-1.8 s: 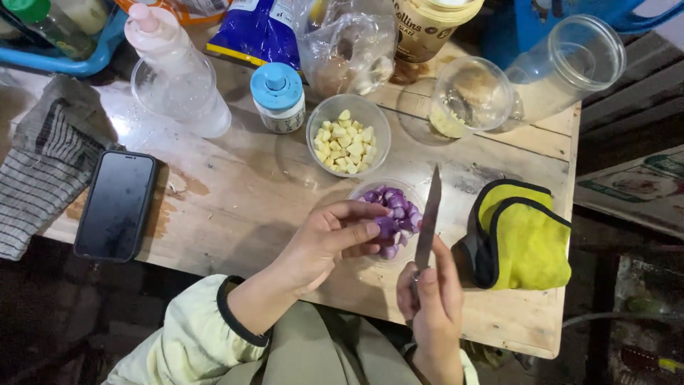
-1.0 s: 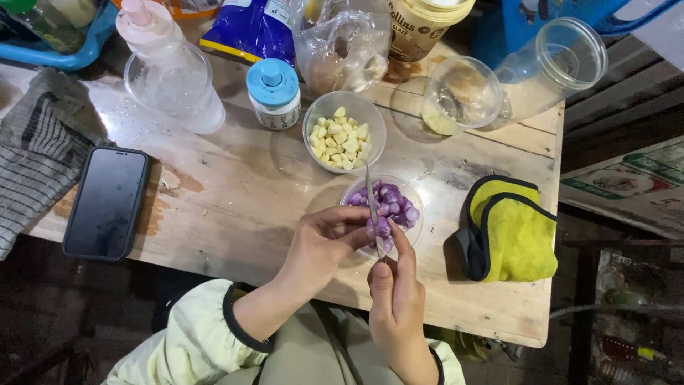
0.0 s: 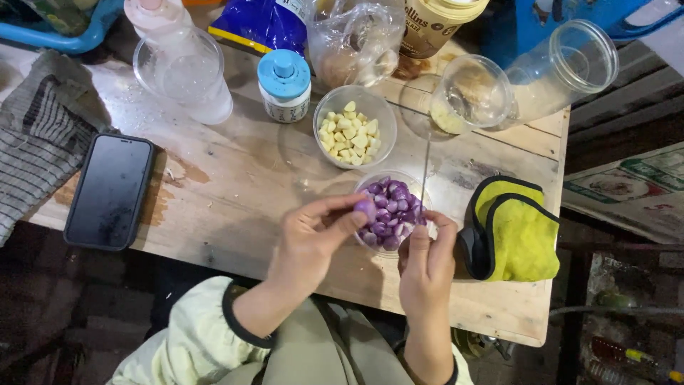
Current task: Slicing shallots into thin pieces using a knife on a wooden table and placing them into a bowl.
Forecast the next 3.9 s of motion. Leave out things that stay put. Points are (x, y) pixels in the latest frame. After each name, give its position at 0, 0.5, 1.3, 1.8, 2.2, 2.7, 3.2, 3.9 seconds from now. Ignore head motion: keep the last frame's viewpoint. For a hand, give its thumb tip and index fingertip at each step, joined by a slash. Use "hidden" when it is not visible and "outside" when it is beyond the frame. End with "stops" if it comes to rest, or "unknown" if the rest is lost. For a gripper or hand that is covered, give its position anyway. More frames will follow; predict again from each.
kitchen knife: (421, 212) (393, 236) (388, 233) (387, 217) (399, 217) (420, 216) (389, 236) (383, 240)
peeled purple shallot: (364, 209) (379, 216) (388, 229) (387, 227) (385, 217) (375, 213) (386, 215) (385, 226)
left hand: (365, 222)/(369, 201) (382, 222)/(384, 204) (383, 238)/(384, 221) (375, 233)/(376, 222) (385, 226)/(386, 204) (371, 212)/(378, 199) (383, 224)/(386, 204) (381, 234)/(382, 214)
right hand: (422, 229)/(421, 218) (399, 252)/(401, 213) (394, 247)/(392, 226) (394, 234)/(385, 224) (409, 228)/(391, 225) (426, 227)/(414, 217) (394, 252)/(399, 209) (392, 262)/(394, 215)

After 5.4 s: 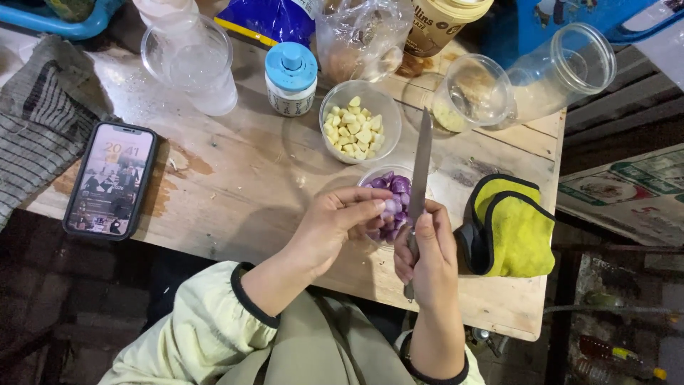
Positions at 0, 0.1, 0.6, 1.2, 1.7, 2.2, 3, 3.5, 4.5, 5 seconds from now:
kitchen knife: (417, 203) (421, 202) (462, 220) (469, 226) (469, 233) (438, 236) (393, 227) (393, 213) (468, 217) (474, 218)
peeled purple shallot: hidden hidden hidden hidden hidden (407, 205) (395, 218) (399, 223) hidden hidden
left hand: (384, 205)/(388, 191) (387, 203)/(386, 181) (370, 199)/(378, 193) (370, 197)/(376, 200) (362, 192)/(366, 204) (398, 217)/(406, 192) (392, 218)/(390, 214) (391, 230)/(391, 229) (365, 191)/(369, 197) (396, 214)/(394, 213)
right hand: (430, 217)/(410, 202) (433, 214)/(416, 199) (467, 235)/(465, 204) (476, 243)/(469, 215) (477, 251)/(467, 221) (444, 256)/(436, 224) (400, 247)/(400, 212) (399, 233)/(401, 214) (467, 238)/(475, 206) (472, 241)/(479, 210)

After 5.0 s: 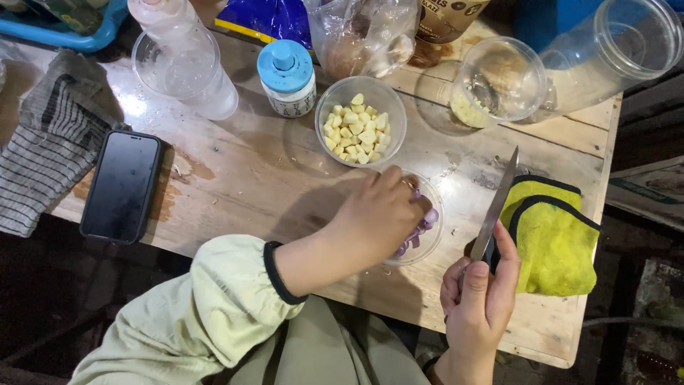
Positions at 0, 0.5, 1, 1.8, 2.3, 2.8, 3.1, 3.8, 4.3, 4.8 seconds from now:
kitchen knife: (484, 235) (488, 237) (497, 246) (414, 254) (402, 245) (400, 231) (396, 221) (428, 221) (428, 231) (448, 233)
left hand: (403, 223)/(402, 220) (404, 225)/(409, 229) (403, 226)/(409, 227) (407, 241)/(412, 226) (401, 241)/(398, 233) (399, 239)/(396, 237) (391, 231)/(390, 228) (380, 207)/(384, 207) (367, 199)/(387, 195) (364, 205)/(371, 211)
right hand: (479, 263)/(493, 225) (484, 266)/(496, 229) (493, 276)/(504, 238) (415, 279)/(423, 226) (408, 273)/(418, 234) (405, 256)/(410, 229) (401, 247)/(402, 227) (433, 239)/(455, 197) (435, 255)/(431, 243) (451, 256)/(459, 218)

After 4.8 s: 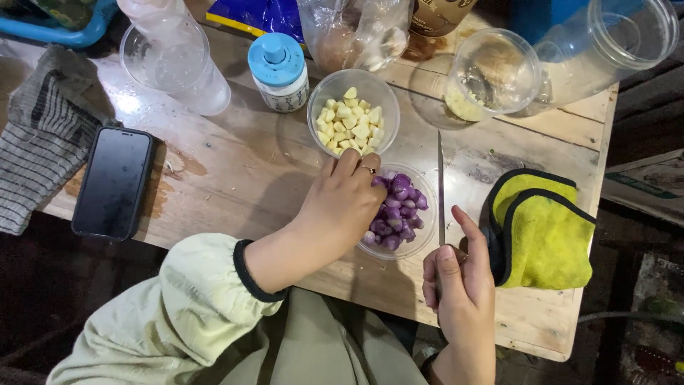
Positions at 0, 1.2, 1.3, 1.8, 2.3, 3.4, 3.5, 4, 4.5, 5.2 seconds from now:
kitchen knife: (441, 225) (450, 231) (451, 232) (457, 219) (509, 158) (502, 165) (500, 165) (507, 201) (436, 269) (380, 230)
peeled purple shallot: hidden hidden hidden hidden hidden hidden (390, 200) (408, 211) (401, 228) (390, 220)
left hand: (358, 199)/(365, 205) (359, 198)/(369, 190) (362, 197)/(367, 195) (365, 198)/(364, 198) (379, 200)/(372, 193) (381, 206)/(385, 183) (382, 213)/(389, 192) (395, 213)/(406, 201) (399, 238)/(408, 212) (382, 227)/(388, 205)
right hand: (445, 248)/(453, 210) (451, 255)/(461, 217) (454, 256)/(463, 218) (458, 242)/(465, 204) (515, 177)/(528, 140) (506, 186)/(515, 155) (501, 187)/(512, 156) (506, 222)/(524, 192) (436, 291)/(458, 243) (385, 265)/(404, 225)

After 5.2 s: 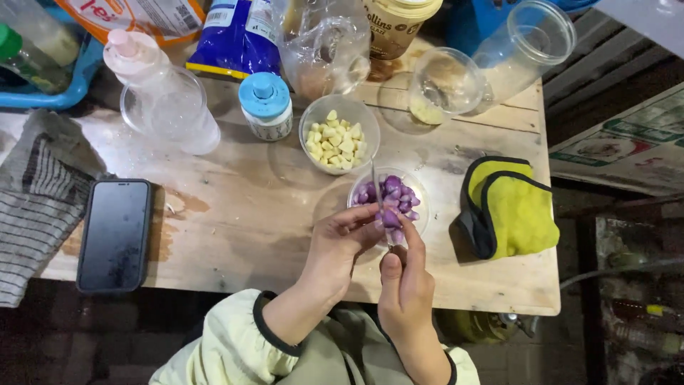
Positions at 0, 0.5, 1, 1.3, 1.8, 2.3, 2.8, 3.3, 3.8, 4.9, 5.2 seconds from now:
kitchen knife: (383, 227) (385, 218) (388, 212) (387, 205) (384, 206) (396, 197) (398, 198) (386, 194) (377, 222) (374, 227) (375, 228)
peeled purple shallot: (389, 217) (389, 212) (386, 213) (386, 217) (381, 218) (365, 203) (363, 205) (357, 199) (367, 205) (376, 216) (374, 216)
left hand: (384, 224)/(384, 205) (382, 224)/(378, 205) (381, 223)/(378, 209) (382, 223)/(376, 210) (381, 229)/(374, 205) (367, 210)/(362, 188) (368, 213)/(362, 189) (362, 211)/(352, 189) (368, 214)/(364, 187) (379, 227)/(378, 206) (371, 223)/(372, 203)
right hand: (395, 256)/(402, 219) (391, 246)/(405, 215) (393, 240)/(395, 213) (395, 227)/(390, 210) (392, 231)/(387, 213) (403, 198)/(397, 185) (420, 201)/(420, 171) (401, 213)/(403, 182) (386, 240)/(383, 202) (386, 253)/(388, 211) (385, 253)/(386, 211)

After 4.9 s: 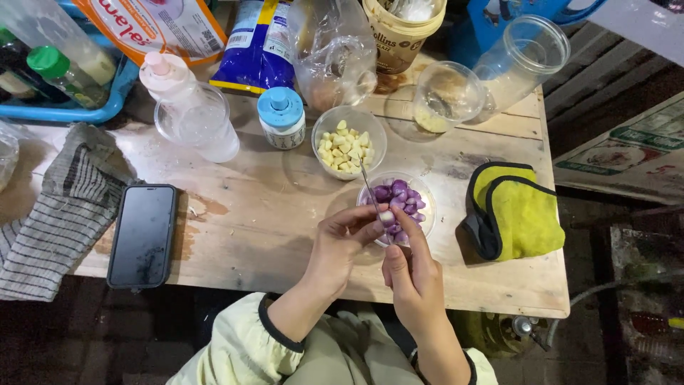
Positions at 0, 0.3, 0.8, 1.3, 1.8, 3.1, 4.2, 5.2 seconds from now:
kitchen knife: (383, 225) (384, 225) (381, 226) (384, 220) (383, 212) (411, 204) (390, 228) (388, 230)
peeled purple shallot: (385, 215) (382, 215) (381, 221) (386, 224) (386, 221) (390, 214) (388, 218) (390, 229)
left hand: (387, 225)/(386, 206) (380, 221)/(381, 203) (378, 230)/(373, 218) (382, 233)/(381, 216) (381, 231)/(378, 213) (385, 216)/(389, 206) (379, 214)/(388, 208) (384, 229)/(382, 228)
right hand: (394, 248)/(396, 210) (393, 248)/(393, 210) (391, 249)/(391, 215) (392, 247)/(394, 220) (392, 238)/(391, 218) (421, 209)/(393, 203) (403, 247)/(397, 210) (399, 253)/(396, 227)

